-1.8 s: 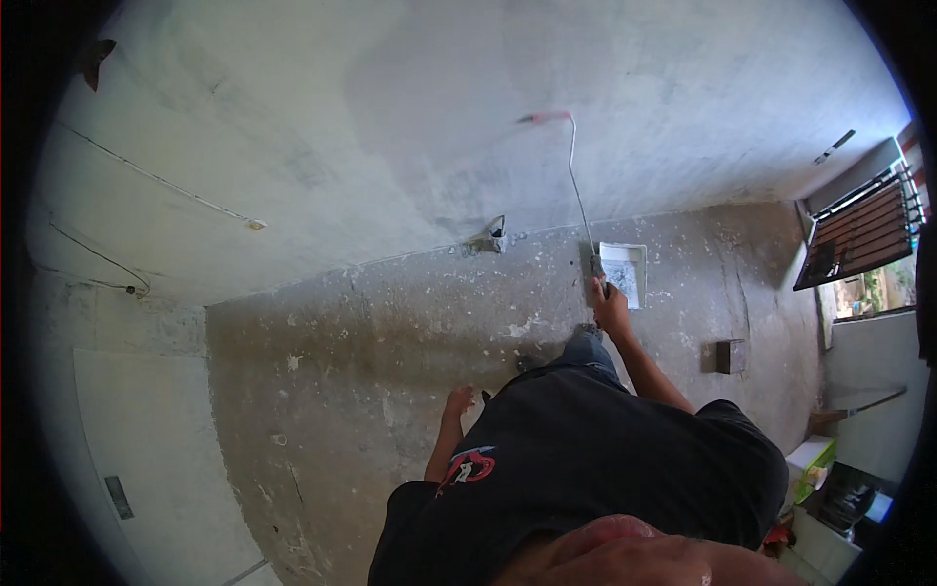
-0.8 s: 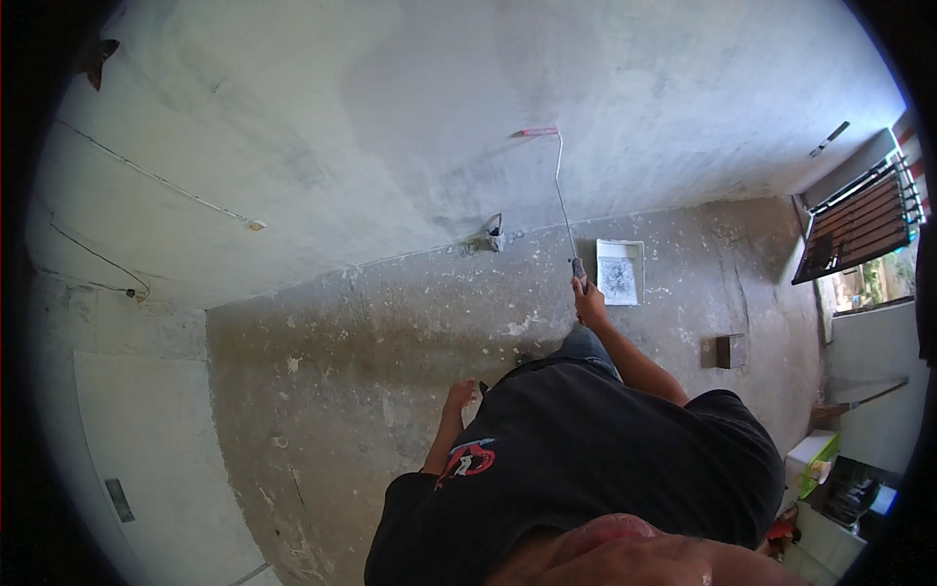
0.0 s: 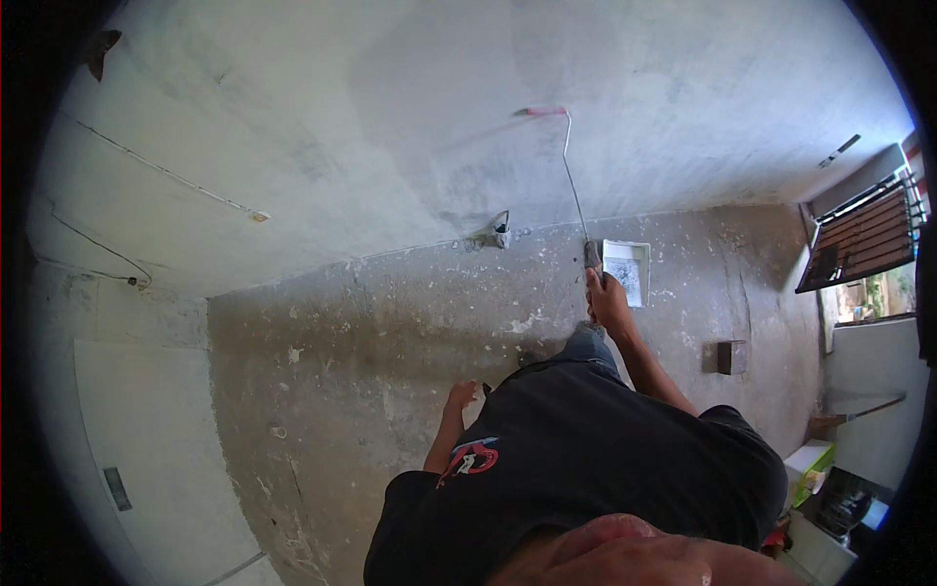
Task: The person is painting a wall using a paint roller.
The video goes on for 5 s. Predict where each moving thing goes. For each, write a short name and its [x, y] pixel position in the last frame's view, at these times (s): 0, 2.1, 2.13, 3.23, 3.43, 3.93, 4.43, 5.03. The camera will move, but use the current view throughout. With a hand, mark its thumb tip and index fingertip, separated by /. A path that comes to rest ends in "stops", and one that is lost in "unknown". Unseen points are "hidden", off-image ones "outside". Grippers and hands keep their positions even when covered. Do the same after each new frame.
long-handled paint roller: [575, 198] [576, 120] [575, 108] [522, 23] [525, 71] [512, 83] [546, 197] [546, 210]
left hand: [476, 378]/[474, 384] [473, 360]/[472, 365] [473, 360]/[473, 366] [471, 375]/[468, 370] [473, 382]/[471, 371] [468, 377]/[468, 383] stops
right hand: [590, 272]/[592, 290] [582, 234]/[579, 246] [579, 220]/[577, 233] [531, 108]/[540, 114] [538, 184]/[547, 182] [522, 192]/[529, 193] [549, 279]/[557, 282] [555, 264]/[555, 283]

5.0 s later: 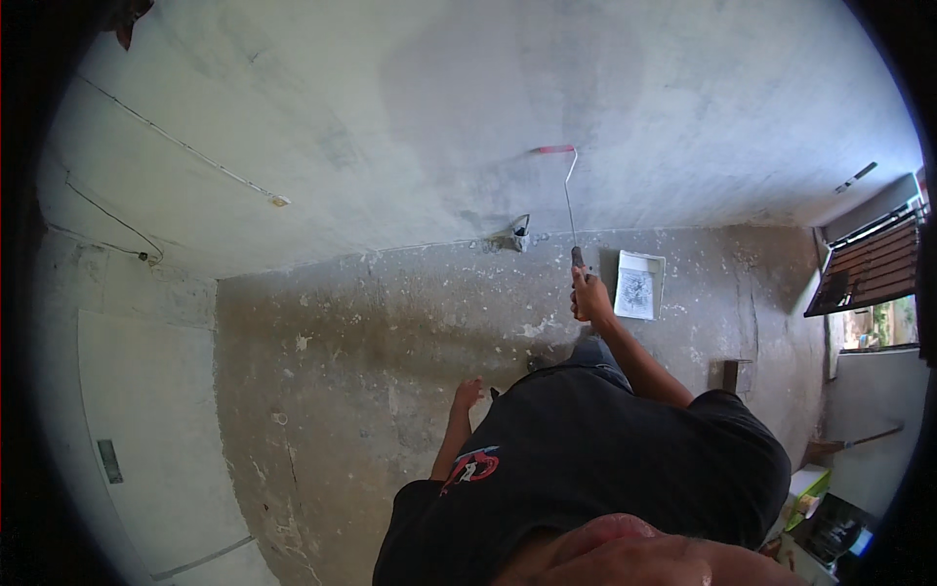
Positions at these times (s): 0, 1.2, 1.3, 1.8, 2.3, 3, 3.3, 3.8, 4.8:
long-handled paint roller: [570, 214] [595, 247] [586, 228] [598, 177] [582, 190] [622, 198] [668, 144] [619, 195] [596, 10]
left hand: [480, 378]/[478, 384] [481, 376]/[480, 381] [481, 381]/[479, 386] [489, 371]/[487, 381] [483, 362]/[481, 363] [484, 369]/[484, 373] [490, 374]/[486, 381] [486, 366]/[484, 371] [488, 383]/[488, 390]
right hand: [575, 268]/[574, 287] [598, 292]/[602, 307] [592, 282]/[594, 301] [609, 273]/[603, 292] [594, 279]/[597, 281] [637, 267]/[630, 288] [680, 244]/[669, 268] [624, 275]/[622, 293] [604, 114]/[600, 126]

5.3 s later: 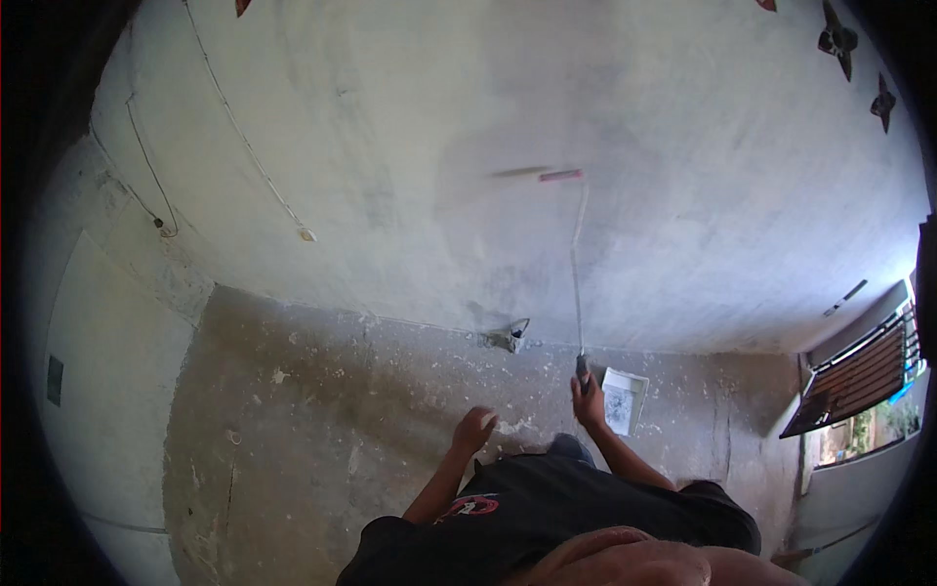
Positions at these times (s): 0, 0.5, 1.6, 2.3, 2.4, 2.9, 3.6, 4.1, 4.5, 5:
long-handled paint roller: [575, 274] [446, 336] [589, 467] [547, 470] [540, 466] [479, 421] [451, 403] [531, 404] [586, 408] [591, 403]
left hand: [497, 422]/[493, 414] [516, 404]/[512, 378] [525, 471]/[568, 453] [469, 501]/[512, 478] [456, 498]/[502, 472] [390, 436]/[438, 416] [367, 423]/[416, 410] [456, 394]/[504, 400] [530, 391]/[570, 395] [534, 401]/[575, 397]
right hand: [574, 381]/[581, 379] [514, 387]/[502, 390] [575, 463]/[570, 456] [548, 462]/[534, 454] [539, 458]/[525, 450] [486, 418]/[473, 407] [467, 402]/[449, 393] [534, 401]/[522, 390] [586, 410]/[573, 397] [587, 406]/[573, 393]

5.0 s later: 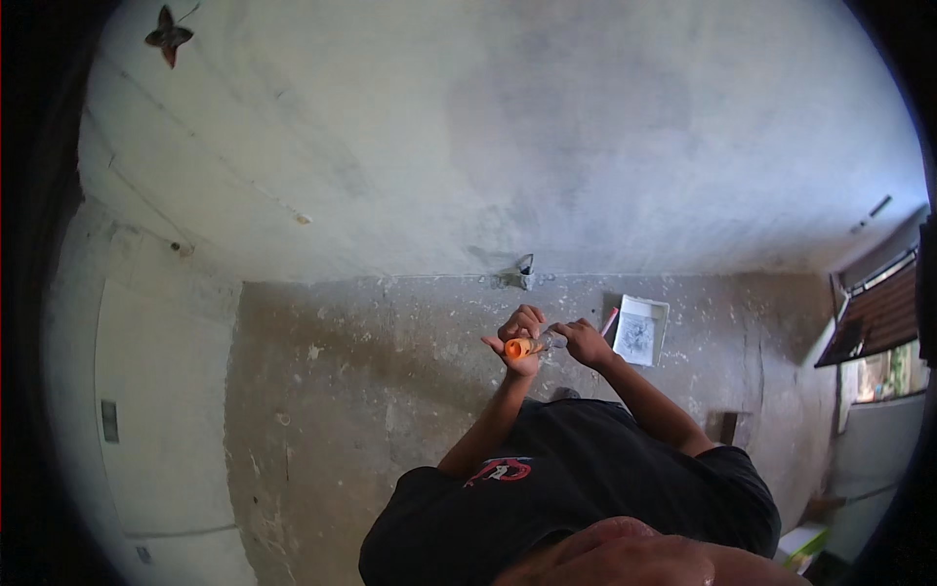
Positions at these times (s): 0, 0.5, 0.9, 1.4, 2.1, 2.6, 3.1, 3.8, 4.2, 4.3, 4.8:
long-handled paint roller: [561, 340] [518, 346] [491, 342] [441, 329] [403, 339] [405, 334] [410, 338] [371, 342] [373, 344] [371, 337] [465, 180]
left hand: [480, 344]/[530, 336] [432, 376]/[476, 344] [408, 370]/[446, 339] [357, 345]/[398, 329] [323, 341]/[354, 326] [318, 337]/[351, 332] [319, 339]/[357, 335] [314, 364]/[349, 346] [364, 375]/[383, 348] [367, 374]/[386, 344] [360, 336]/[379, 321]
right hand: [569, 342]/[553, 330] [528, 346]/[510, 338] [509, 338]/[489, 333] [463, 332]/[445, 322] [425, 337]/[410, 328] [418, 333]/[411, 325] [419, 335]/[414, 328] [387, 341]/[399, 336] [392, 356]/[388, 351] [395, 353]/[394, 349] [471, 297]/[487, 279]

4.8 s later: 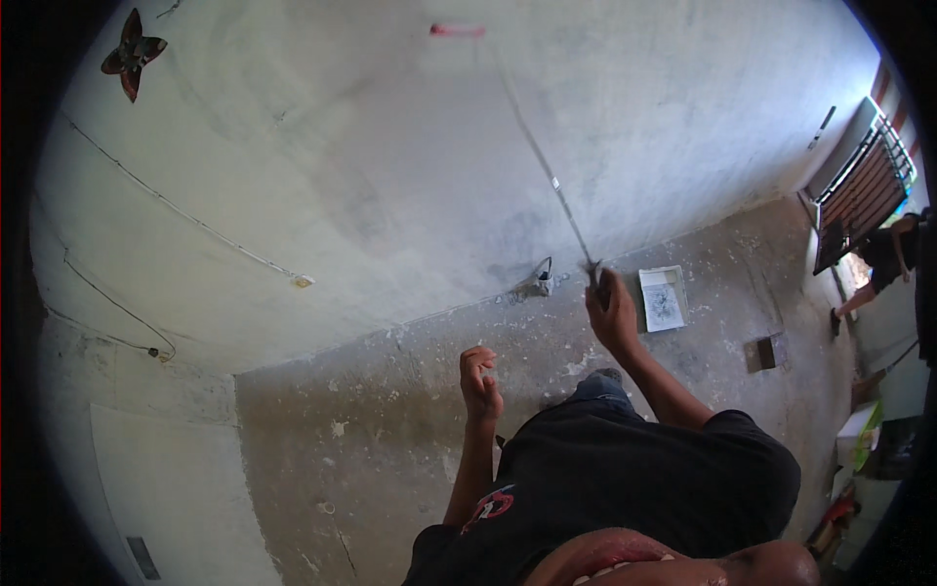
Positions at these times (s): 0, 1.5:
left hand: [491, 376]/[493, 354] [500, 355]/[503, 351]
right hand: [589, 294]/[600, 272] [567, 270]/[576, 246]

